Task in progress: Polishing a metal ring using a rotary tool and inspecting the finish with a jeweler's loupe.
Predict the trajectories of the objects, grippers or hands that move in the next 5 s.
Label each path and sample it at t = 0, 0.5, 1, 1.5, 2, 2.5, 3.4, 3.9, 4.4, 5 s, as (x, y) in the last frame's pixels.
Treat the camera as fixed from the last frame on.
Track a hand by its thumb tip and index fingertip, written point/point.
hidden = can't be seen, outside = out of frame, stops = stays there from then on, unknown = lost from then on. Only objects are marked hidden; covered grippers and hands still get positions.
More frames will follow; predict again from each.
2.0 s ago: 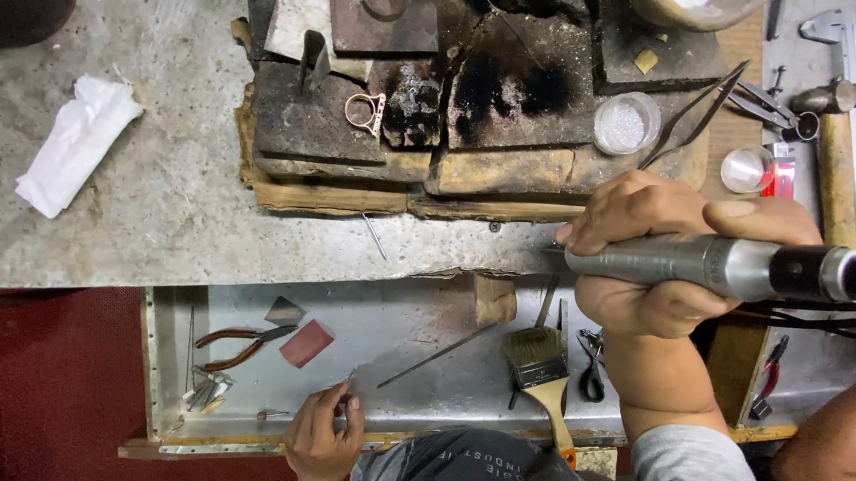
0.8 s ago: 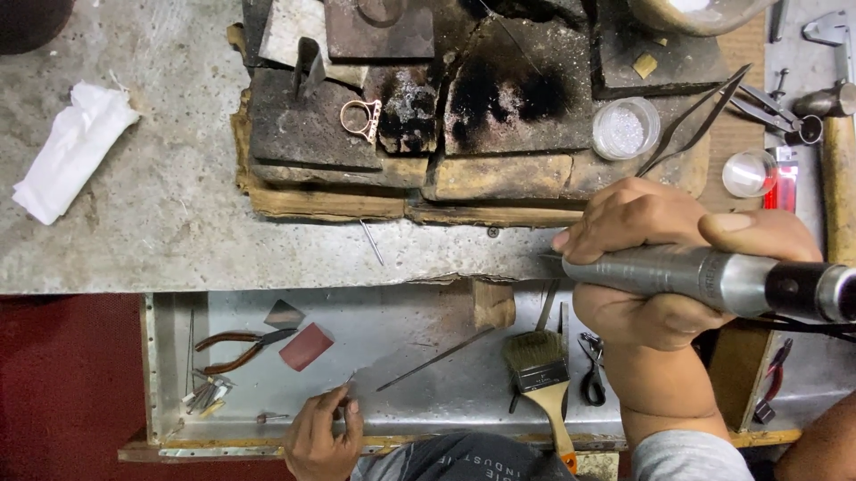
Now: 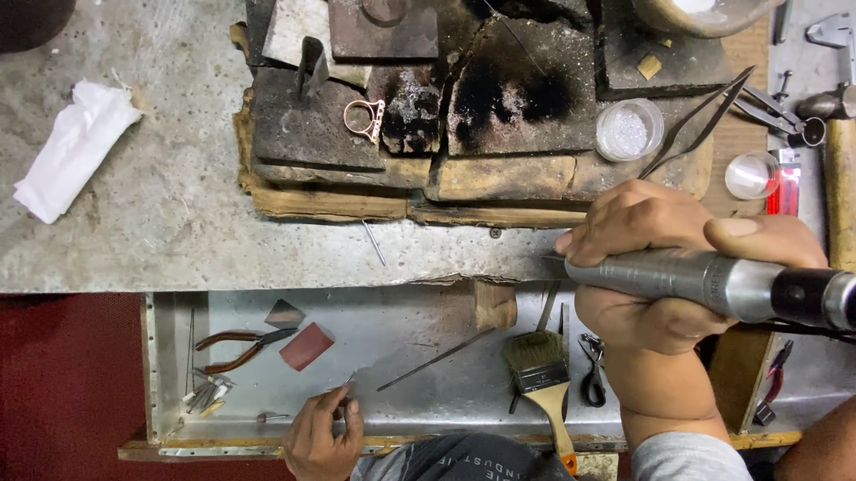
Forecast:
silver rotary tool handpiece with black cable: (702, 279) (700, 281) (697, 280) (694, 280) (694, 280) (690, 281) (686, 273) stops
right hand: (703, 342)/(720, 227) (707, 336)/(588, 265) (704, 332)/(584, 258) (707, 334)/(583, 258) (705, 337)/(583, 260) (713, 335)/(585, 256) (716, 329)/(590, 257) (712, 328)/(595, 256) (718, 330)/(591, 257) (722, 326)/(596, 256)

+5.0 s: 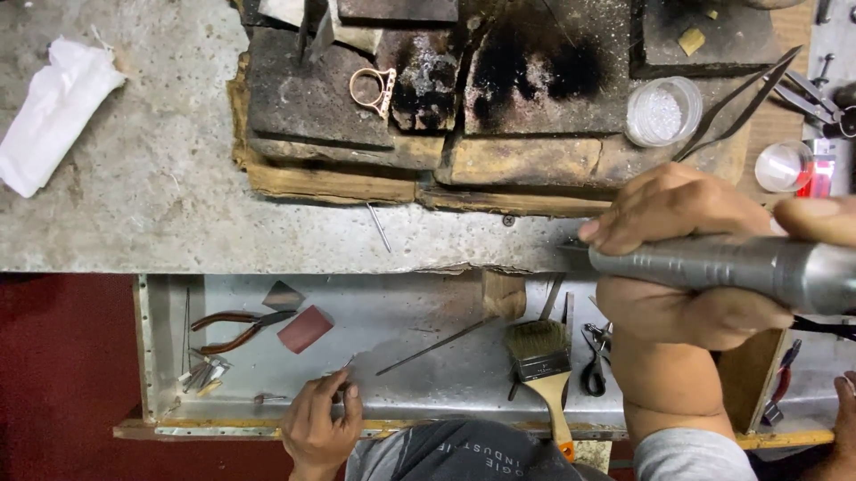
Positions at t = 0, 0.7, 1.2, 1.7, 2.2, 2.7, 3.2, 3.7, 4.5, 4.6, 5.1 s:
silver rotary tool handpiece with black cable: (729, 266) (725, 279) (720, 271) (721, 275) (714, 277) (709, 279) (714, 263) (711, 283) stops
right hand: (770, 334)/(619, 248) (756, 344)/(650, 253) (767, 334)/(614, 253) (759, 341)/(610, 254) (756, 344)/(610, 250) (756, 344)/(614, 250) (761, 338)/(615, 248) (755, 354)/(623, 250) (761, 348)/(614, 249) (761, 353)/(623, 252) (752, 350)/(629, 249)

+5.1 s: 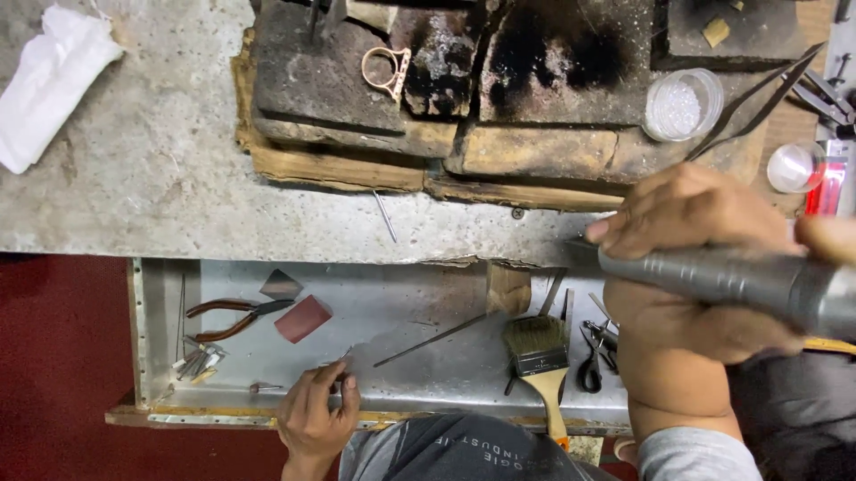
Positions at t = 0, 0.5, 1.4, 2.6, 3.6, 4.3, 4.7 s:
silver rotary tool handpiece with black cable: (733, 281) (731, 282) (734, 277) (796, 316) (797, 310) outside (585, 411)
left hand: (348, 377)/(339, 366) (348, 378)/(339, 367) (349, 378)/(340, 366) outside (432, 478)/(432, 478) outside/(588, 463) outside/(648, 454)
right hand: (769, 353)/(641, 247) (783, 352)/(626, 251) (773, 345)/(634, 247) (785, 346)/(816, 254) (809, 346)/(829, 250) outside (561, 480)/(598, 394)

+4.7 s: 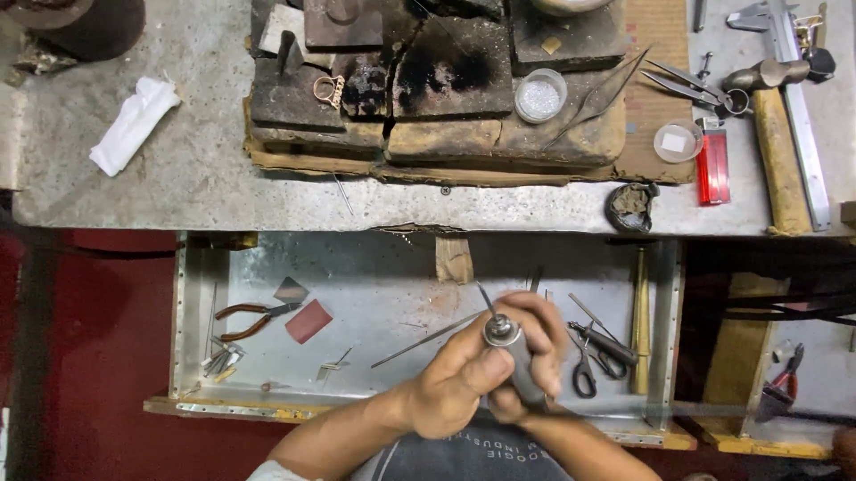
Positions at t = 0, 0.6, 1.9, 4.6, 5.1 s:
silver rotary tool handpiece with black cable: (503, 334) (541, 338) (552, 348) (498, 323) (541, 362)
left hand: (505, 356)/(542, 353) (552, 345)/(556, 337) (566, 369)/(563, 341) (500, 328)/(527, 309) (530, 373)/(552, 342)
right hand: (497, 409)/(532, 338) (577, 359)/(589, 345) (559, 365)/(583, 357) (838, 56)/outside (540, 475)/(616, 398)

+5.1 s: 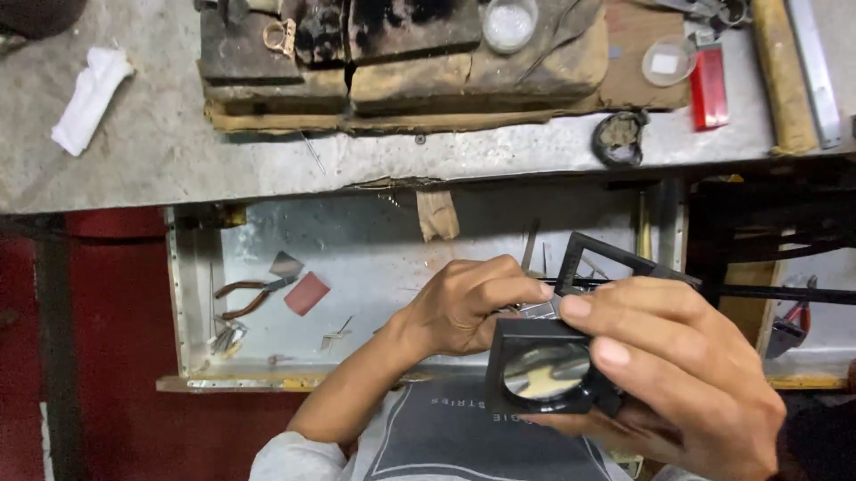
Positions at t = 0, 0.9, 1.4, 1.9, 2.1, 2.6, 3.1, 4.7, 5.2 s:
silver rotary tool handpiece with black cable: (532, 310) (498, 311) (498, 311) (500, 311) (500, 311) (502, 310) (501, 309) (492, 312) (459, 317)
black folding magnifying loupe: (568, 341) (550, 334) (548, 339) (548, 338) (548, 338) (548, 336) (551, 336) outside outside
left hand: (521, 321)/(543, 288) (505, 324)/(525, 295) (509, 312)/(521, 297) (500, 314)/(524, 300) (498, 312)/(522, 300) (497, 312)/(522, 299) (501, 312)/(521, 301) (520, 327)/(511, 299) (486, 325)/(481, 307)
right hand: (530, 417)/(599, 331) (532, 396)/(599, 351) (537, 408)/(604, 367) (534, 404)/(605, 370) (529, 405)/(608, 371) (525, 407)/(610, 364) (546, 419)/(613, 360) outside/(833, 115) outside

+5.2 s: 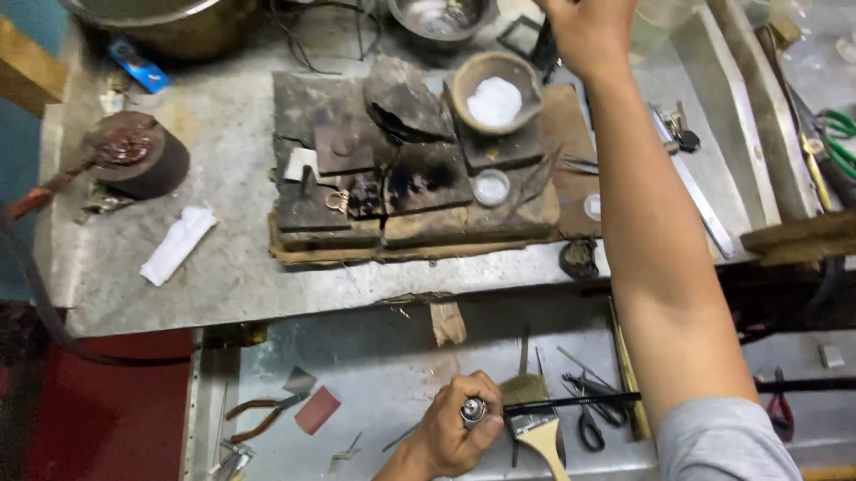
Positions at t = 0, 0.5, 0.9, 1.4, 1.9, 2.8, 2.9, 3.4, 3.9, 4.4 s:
silver rotary tool handpiece with black cable: (473, 410) (473, 394) (511, 398) (531, 398) (532, 398) (535, 406) (533, 406) (534, 404) (520, 405) (475, 399)
left hand: (498, 414)/(491, 400) (484, 399)/(491, 394) (532, 404)/(529, 386) (542, 405)/(540, 392) (547, 405)/(542, 395) (563, 413)/(545, 402) (561, 408)/(542, 401) (558, 410)/(538, 397) (536, 404)/(534, 404) (489, 407)/(493, 397)

